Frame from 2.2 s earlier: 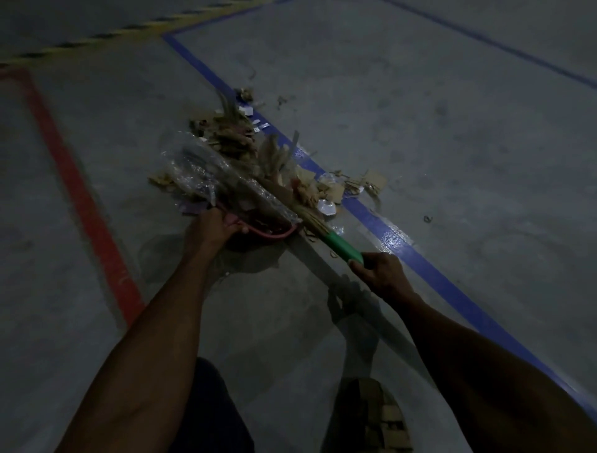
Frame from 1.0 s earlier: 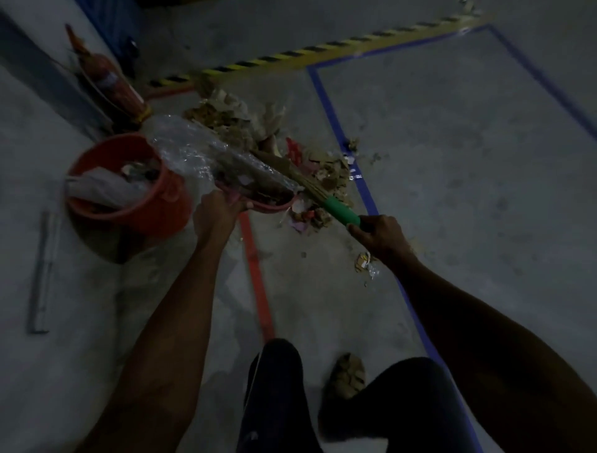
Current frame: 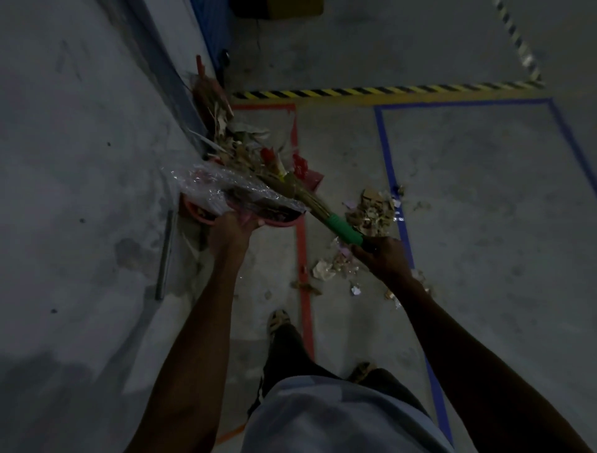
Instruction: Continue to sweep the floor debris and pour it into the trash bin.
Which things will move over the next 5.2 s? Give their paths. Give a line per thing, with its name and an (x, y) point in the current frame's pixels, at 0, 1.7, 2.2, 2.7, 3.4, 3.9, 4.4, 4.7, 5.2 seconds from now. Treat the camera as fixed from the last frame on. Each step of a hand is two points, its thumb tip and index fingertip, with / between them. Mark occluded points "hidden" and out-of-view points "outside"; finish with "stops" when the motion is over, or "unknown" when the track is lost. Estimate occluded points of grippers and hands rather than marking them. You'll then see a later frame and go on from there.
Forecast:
pink plastic dustpan: (264, 201) (196, 184) (188, 184) (179, 183) (138, 193) (174, 240) (222, 288) (229, 286) (231, 308)
grass broom with green handle: (331, 220) (258, 180) (254, 188) (264, 192) (246, 194) (284, 249) (329, 313) (307, 314) (293, 326)
clear plastic wrap: (219, 187) (216, 192) (209, 186) (202, 180) stops
left hand: (261, 216)/(245, 227) (184, 174)/(189, 180) unknown
right hand: (354, 246)/(362, 250) (270, 191)/(278, 199) (267, 195)/(277, 203) (277, 201)/(285, 207) (258, 210)/(267, 212) (289, 261)/(293, 281) (331, 322)/(335, 334) (314, 326)/(318, 339) (300, 334)/(305, 342)

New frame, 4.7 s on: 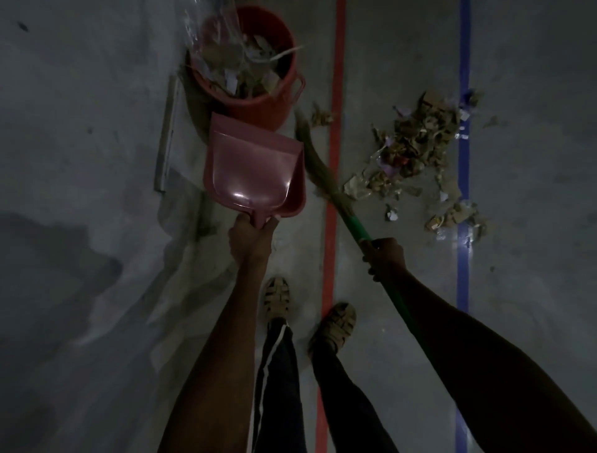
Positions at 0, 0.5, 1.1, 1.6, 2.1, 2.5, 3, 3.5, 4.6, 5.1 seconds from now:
pink plastic dustpan: (254, 168) (249, 210) (291, 202) (320, 167) (292, 125) (290, 121) (316, 124) (375, 112) (396, 154) (374, 163)
grass broom with green handle: (354, 224) (322, 243) (388, 243) (409, 214) (351, 155) (344, 152) (400, 180) (445, 170) (469, 163) (461, 162)
left hand: (279, 214)/(264, 227) (267, 247)/(258, 247) (299, 241)/(289, 241) (317, 210)/(308, 212) (290, 170)/(281, 170) (295, 161)/(282, 167) (315, 154)/(302, 169) (361, 139)/(346, 142) (380, 163)/(368, 164) (358, 171)/(349, 169)
right hand: (362, 240)/(365, 258) (329, 252)/(334, 262) (387, 245)/(389, 259) (408, 224)/(406, 240) (355, 168)/(355, 182) (345, 159)/(348, 168) (398, 181)/(399, 190) (443, 174)/(436, 188) (467, 166)/(467, 174) (454, 168)/(456, 173)

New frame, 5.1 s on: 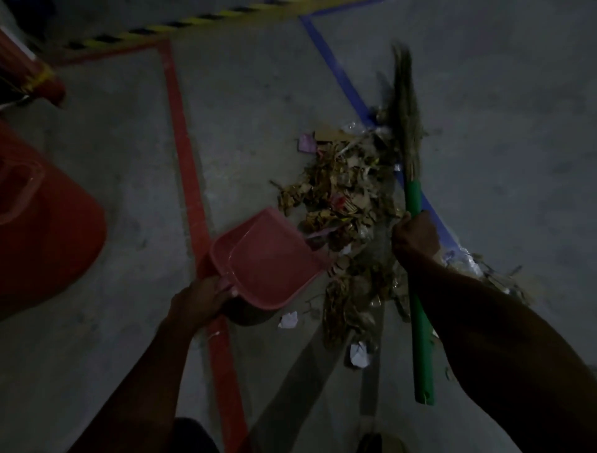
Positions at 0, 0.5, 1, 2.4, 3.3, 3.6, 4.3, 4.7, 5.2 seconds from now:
pink plastic dustpan: (268, 260) (274, 245) (287, 252) (78, 57) hidden hidden hidden hidden hidden
grass broom with green handle: (413, 201) (412, 225) (382, 262) (457, 100) hidden hidden hidden hidden hidden
heap of cardboard and paper scraps: (340, 182) (340, 180) (293, 209) (202, 90) hidden hidden outside outside outside
left hand: (239, 289)/(227, 289) (248, 271)/(244, 248) (265, 268)/(249, 262) (60, 119)/(14, 182) unknown
right hand: (409, 214)/(417, 221) (411, 244)/(417, 254) (394, 287)/(397, 298) (532, 159)/(569, 251) unknown

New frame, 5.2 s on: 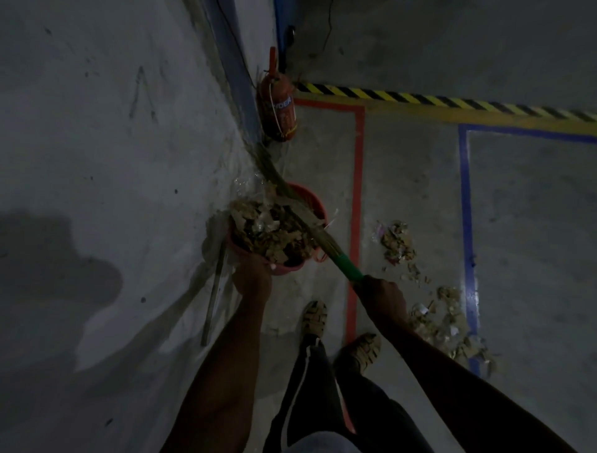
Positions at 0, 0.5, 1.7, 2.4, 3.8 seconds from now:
pink plastic dustpan: (266, 248) (248, 229) (290, 285) (286, 343) (370, 330)
grass broom with green handle: (343, 263) (343, 251) (407, 334) (351, 379) (442, 390)
heap of cardboard and paper scraps: (273, 229) (281, 216) hidden (287, 221) (287, 221)
small pile of paper scraps: (448, 329) (448, 329) (448, 329) (448, 329) (448, 345)
left hand: (272, 263)/(252, 255) (254, 258)/(251, 269) (296, 322)/(268, 316) (292, 377)/(281, 383) (364, 356)/(348, 357)
right hand: (358, 284)/(364, 288) (355, 272)/(361, 277) (409, 349)/(409, 370) (353, 385)/(359, 400) (442, 392)/(435, 404)

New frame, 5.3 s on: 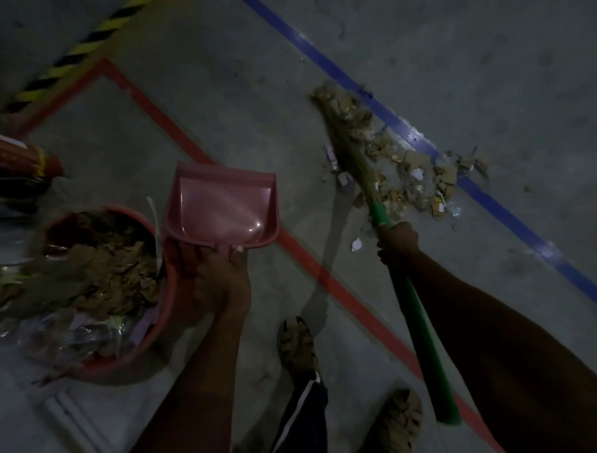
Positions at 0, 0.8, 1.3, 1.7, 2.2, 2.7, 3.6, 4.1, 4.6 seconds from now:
pink plastic dustpan: (223, 206) (276, 188) (330, 238) (405, 282) (403, 305) (430, 268) (320, 89) (308, 63) (357, 122)
grass broom with green handle: (382, 224) (398, 217) (464, 249) (529, 276) (515, 301) (568, 243) (412, 128) (393, 147) (460, 229)
small pile of paper scraps: (396, 168) (422, 158) (426, 163) (439, 168) (428, 169) (453, 152) (435, 142) (431, 151) (459, 169)
left hand: (238, 246)/(215, 257) (287, 229)/(270, 247) (340, 283)/(319, 298) (428, 327)/(405, 347) (427, 348)/(408, 367) (452, 314)/(430, 333) (322, 137)/(303, 154) (304, 107)/(284, 126) (350, 174)/(326, 191)
right hand: (381, 227)/(384, 239) (407, 231)/(408, 249) (472, 264)/(476, 277) (549, 295)/(549, 308) (539, 319)/(540, 319) (577, 263)/(583, 271) (415, 130)/(410, 151) (393, 144)/(390, 160) (460, 230)/(454, 244)

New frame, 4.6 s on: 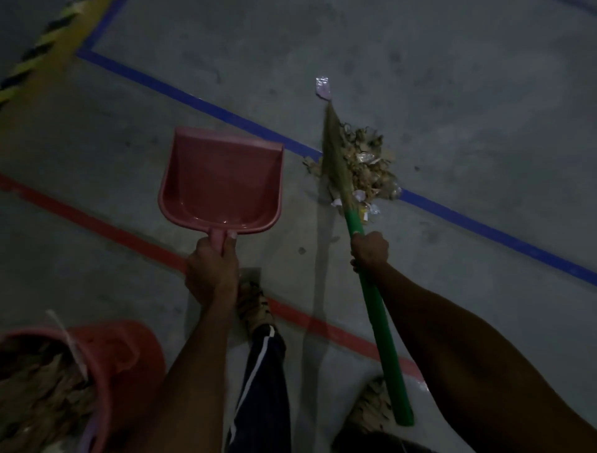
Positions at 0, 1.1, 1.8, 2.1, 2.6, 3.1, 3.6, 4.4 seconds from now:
pink plastic dustpan: (222, 182) (277, 114) (305, 104) (331, 119) (376, 168) (406, 227) (392, 246) (374, 266)
grass broom with green handle: (357, 234) (386, 145) (397, 74) (408, 114) (447, 156) (462, 158) (424, 174) (431, 179)
left hand: (231, 230)/(218, 249) (285, 156)/(271, 179) (329, 128)/(321, 155) (356, 147)/(348, 169) (404, 203)/(394, 227) (424, 260)/(416, 277) (400, 272)/(382, 285) (369, 290)/(360, 303)
right hand: (356, 234)/(357, 247) (393, 158)/(393, 175) (411, 85)/(418, 82) (427, 122)/(430, 122) (470, 167)/(470, 172) (466, 164)/(466, 171) (427, 176)/(429, 181) (432, 181)/(433, 184)

